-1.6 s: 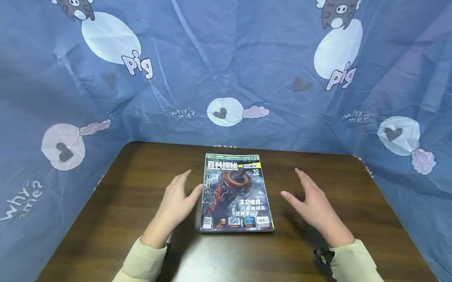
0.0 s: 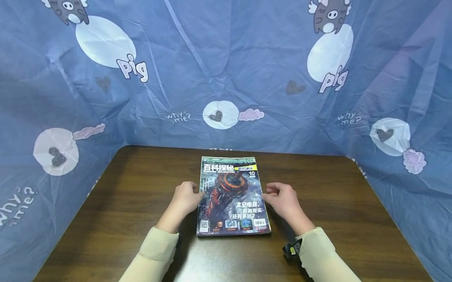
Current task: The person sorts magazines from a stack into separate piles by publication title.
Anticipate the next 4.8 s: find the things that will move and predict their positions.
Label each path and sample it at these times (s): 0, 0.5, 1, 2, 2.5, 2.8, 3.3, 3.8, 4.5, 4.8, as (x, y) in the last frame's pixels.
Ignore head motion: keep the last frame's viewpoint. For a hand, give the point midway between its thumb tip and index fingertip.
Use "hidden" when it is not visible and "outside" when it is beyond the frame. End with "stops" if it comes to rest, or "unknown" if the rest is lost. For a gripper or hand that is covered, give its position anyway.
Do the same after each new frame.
dark science magazine with red space elevator cover: (232, 197) (232, 196) (233, 196) (236, 196) (238, 196) (240, 196) (242, 195) (247, 195) (259, 191) (266, 191)
left hand: (199, 188) (203, 193) (202, 190) (207, 190) (208, 191) (210, 193) (212, 194) (217, 192) (228, 188) (235, 186)
right hand: (261, 188) (259, 190) (257, 191) (258, 192) (259, 191) (259, 192) (261, 193) (266, 193) (277, 190) (285, 190)

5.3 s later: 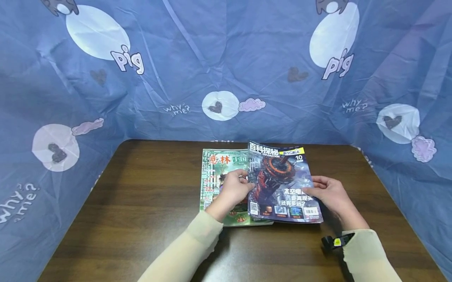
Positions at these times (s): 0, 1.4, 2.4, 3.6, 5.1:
dark science magazine with red space elevator cover: (281, 182) (313, 179) (323, 171) (319, 167) (315, 170)
left hand: (249, 177) (279, 175) (290, 169) (289, 169) (287, 169)
right hand: (298, 181) (328, 179) (337, 173) (333, 166) (332, 169)

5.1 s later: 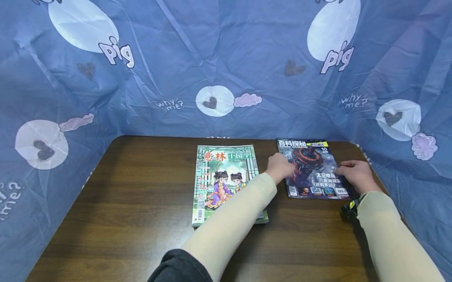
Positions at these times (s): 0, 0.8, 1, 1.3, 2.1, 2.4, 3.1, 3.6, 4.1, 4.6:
left hand: (283, 167) (277, 157) (275, 158) (271, 155) (229, 163) (216, 167) (197, 170) (195, 174) (195, 178) (196, 182)
right hand: (330, 167) (314, 154) (307, 152) (295, 152) (278, 163) (270, 169) (262, 177) (259, 179) (256, 178) (254, 180)

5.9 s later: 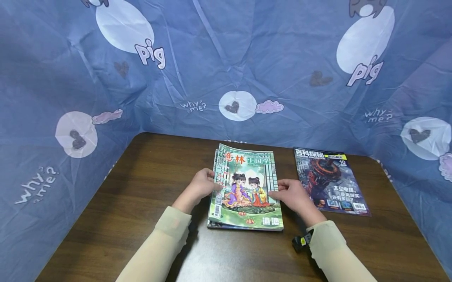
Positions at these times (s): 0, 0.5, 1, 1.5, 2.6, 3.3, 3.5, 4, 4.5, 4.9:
green magazine with two cartoon girls: (246, 184) (247, 184) (247, 184) (244, 182) (224, 177) (201, 173) (196, 171) (183, 168) (176, 165) (173, 164)
left hand: (217, 180) (218, 181) (218, 181) (216, 178) (196, 173) (177, 168) (173, 168) (162, 165) (154, 163) (151, 160)
right hand: (268, 186) (268, 184) (268, 184) (267, 182) (250, 178) (228, 173) (222, 172) (211, 169) (202, 167) (199, 168)

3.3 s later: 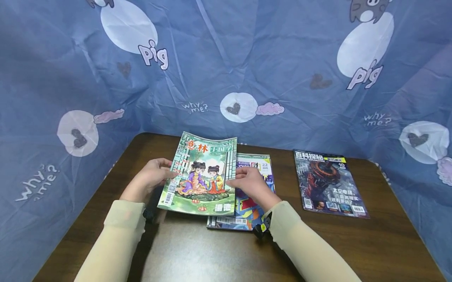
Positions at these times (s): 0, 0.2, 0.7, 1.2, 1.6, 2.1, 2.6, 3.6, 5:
green magazine with two cartoon girls: (202, 173) (197, 171) (184, 168) (176, 165) (174, 164) (172, 165) stops
left hand: (178, 168) (173, 168) (162, 165) (154, 163) (152, 160) (151, 161) (149, 162) (145, 164) (187, 153)
right hand: (228, 174) (223, 173) (211, 170) (202, 167) (199, 168) (199, 170) (195, 172) (194, 172) (213, 158)

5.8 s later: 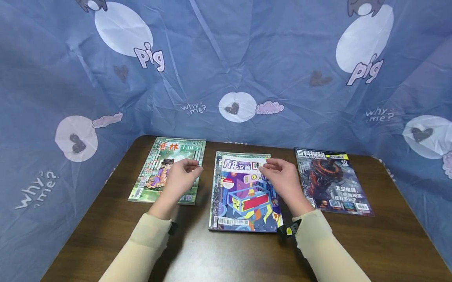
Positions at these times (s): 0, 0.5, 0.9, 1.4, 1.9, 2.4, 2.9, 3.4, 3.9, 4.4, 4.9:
left hand: (201, 165) (210, 174) (213, 176) (215, 175) (219, 172) (221, 172) (224, 175) (227, 178) stops
right hand: (259, 163) (274, 172) (273, 176) (276, 180) (276, 184) (272, 188) (272, 189) (273, 189) (273, 191) stops

